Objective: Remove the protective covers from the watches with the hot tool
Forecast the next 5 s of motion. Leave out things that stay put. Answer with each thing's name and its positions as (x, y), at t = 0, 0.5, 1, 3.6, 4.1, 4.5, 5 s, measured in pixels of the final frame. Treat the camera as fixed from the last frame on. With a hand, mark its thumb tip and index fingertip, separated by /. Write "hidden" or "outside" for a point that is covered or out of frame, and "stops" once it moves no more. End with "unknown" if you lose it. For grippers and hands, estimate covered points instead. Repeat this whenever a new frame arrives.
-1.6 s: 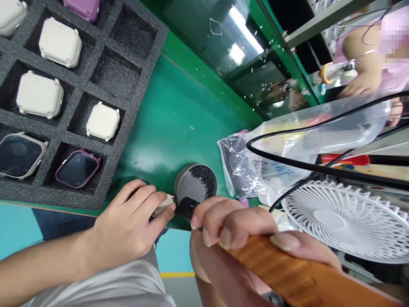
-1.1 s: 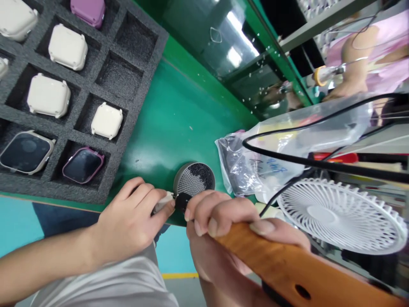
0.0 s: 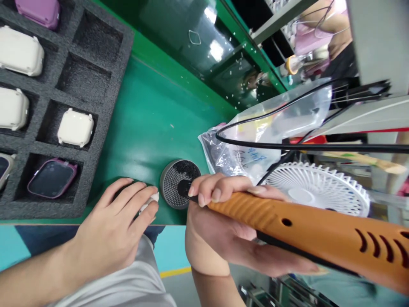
orange electric hand tool: (300, 230) (280, 259) (254, 242) (383, 278) (324, 244) (317, 250) (274, 261)
left hand: (149, 216)/(157, 203) (157, 218)/(160, 206) (154, 215)/(158, 206) unknown
right hand: (348, 267)/(260, 193) (296, 279)/(273, 228) (222, 272)/(226, 206) outside/(309, 223) (363, 292)/(286, 211) (381, 294)/(293, 215) (278, 255)/(261, 234)

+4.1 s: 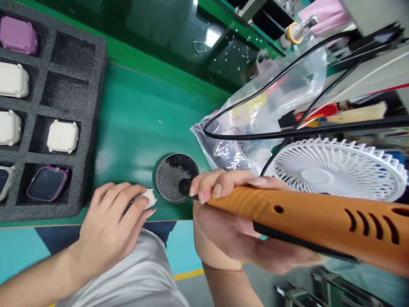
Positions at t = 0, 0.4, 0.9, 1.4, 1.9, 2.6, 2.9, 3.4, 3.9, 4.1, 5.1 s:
orange electric hand tool: (300, 218) (290, 225) (242, 239) (194, 232) (241, 239) (290, 216) (281, 216) (264, 235) (224, 229) (219, 232) (302, 221)
white smartwatch body: (146, 200) (147, 204) (148, 205) (147, 204) (146, 205) (150, 202) (150, 204) (150, 204) (150, 203) (150, 203) (150, 209)
left hand: (147, 208)/(148, 201) (148, 210)/(159, 204) (151, 214)/(157, 205) (149, 213)/(157, 206) (151, 212)/(156, 204) (146, 218)/(154, 206) (152, 216)/(154, 206) (157, 218)/(159, 206) (154, 217)/(158, 205) (154, 215)/(157, 204) (146, 220)/(158, 210)
right hand: (345, 267)/(261, 189) (355, 265)/(266, 192) (250, 234)/(228, 213) (199, 263)/(191, 234) (294, 286)/(227, 202) (358, 258)/(255, 187) (324, 245)/(253, 188) (301, 250)/(271, 212) (240, 224)/(221, 213) (224, 219)/(207, 227) (350, 266)/(261, 189)

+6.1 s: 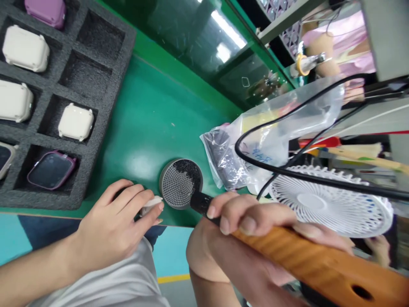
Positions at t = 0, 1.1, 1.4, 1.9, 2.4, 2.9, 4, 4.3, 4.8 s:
orange electric hand tool: (310, 262) (216, 243) (260, 261) (318, 255) (307, 265) (247, 250) (241, 245) (242, 250) (239, 245)
left hand: (152, 216)/(161, 206) (148, 214)/(158, 206) (150, 215)/(160, 207) (142, 219)/(159, 204) (153, 218)/(160, 209) (148, 218)/(158, 210) (152, 221)/(159, 208) stops
right hand: (332, 277)/(289, 222) (234, 267)/(221, 228) (291, 268)/(253, 225) (370, 295)/(279, 214) (359, 297)/(291, 237) (249, 281)/(244, 233) (275, 279)/(248, 232) (277, 267)/(250, 248) (261, 289)/(248, 240)

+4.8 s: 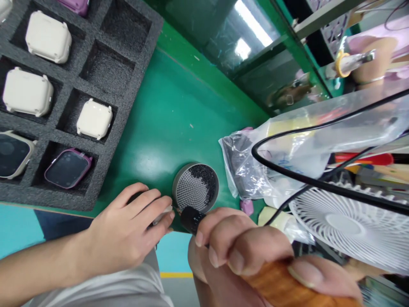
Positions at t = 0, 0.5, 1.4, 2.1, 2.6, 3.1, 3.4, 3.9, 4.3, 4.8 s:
orange electric hand tool: (284, 287) (260, 288) hidden hidden hidden hidden hidden hidden outside outside
white smartwatch body: (162, 213) (160, 212) (156, 227) hidden hidden hidden hidden hidden hidden hidden
white smartwatch body: hidden hidden outside outside outside (144, 215) (174, 210) (166, 209) (159, 208) (159, 210)
left hand: (164, 228)/(171, 215) (161, 226)/(170, 215) (156, 238)/(180, 229) unknown

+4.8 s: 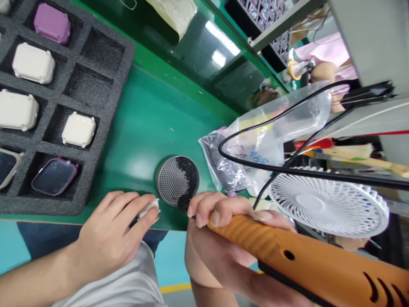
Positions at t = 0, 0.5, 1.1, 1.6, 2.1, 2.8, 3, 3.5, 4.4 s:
orange electric hand tool: (300, 260) (270, 268) (233, 251) (239, 259) (307, 253) (271, 259) (250, 251) (223, 247) (295, 247)
left hand: (144, 217)/(157, 210) (152, 224)/(161, 213) (151, 220)/(159, 213) (151, 221)/(159, 214) (148, 221)/(159, 210) (158, 225)/(160, 211) (158, 224)/(160, 211) (153, 221)/(158, 211) (152, 225)/(156, 213)
right hand: outside/(261, 218) (282, 283)/(275, 250) (238, 238)/(201, 243) (298, 306)/(236, 229) outside/(263, 211) (315, 287)/(272, 236) (268, 259)/(249, 231) (233, 244)/(186, 241) (364, 306)/(256, 208)

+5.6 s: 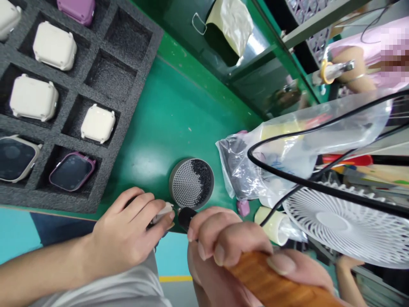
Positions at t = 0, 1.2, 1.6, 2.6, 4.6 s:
orange electric hand tool: (268, 281) (354, 297) outside hidden outside
white smartwatch body: (33, 98) (33, 98) (33, 98) (33, 98) (154, 210)
left hand: (161, 221)/(172, 216) (161, 231)/(169, 217) (165, 229)/(174, 219) (161, 224)/(171, 218) (159, 223)/(167, 214)
right hand: (274, 289)/(241, 268) outside/(306, 244) outside/(326, 267) unknown

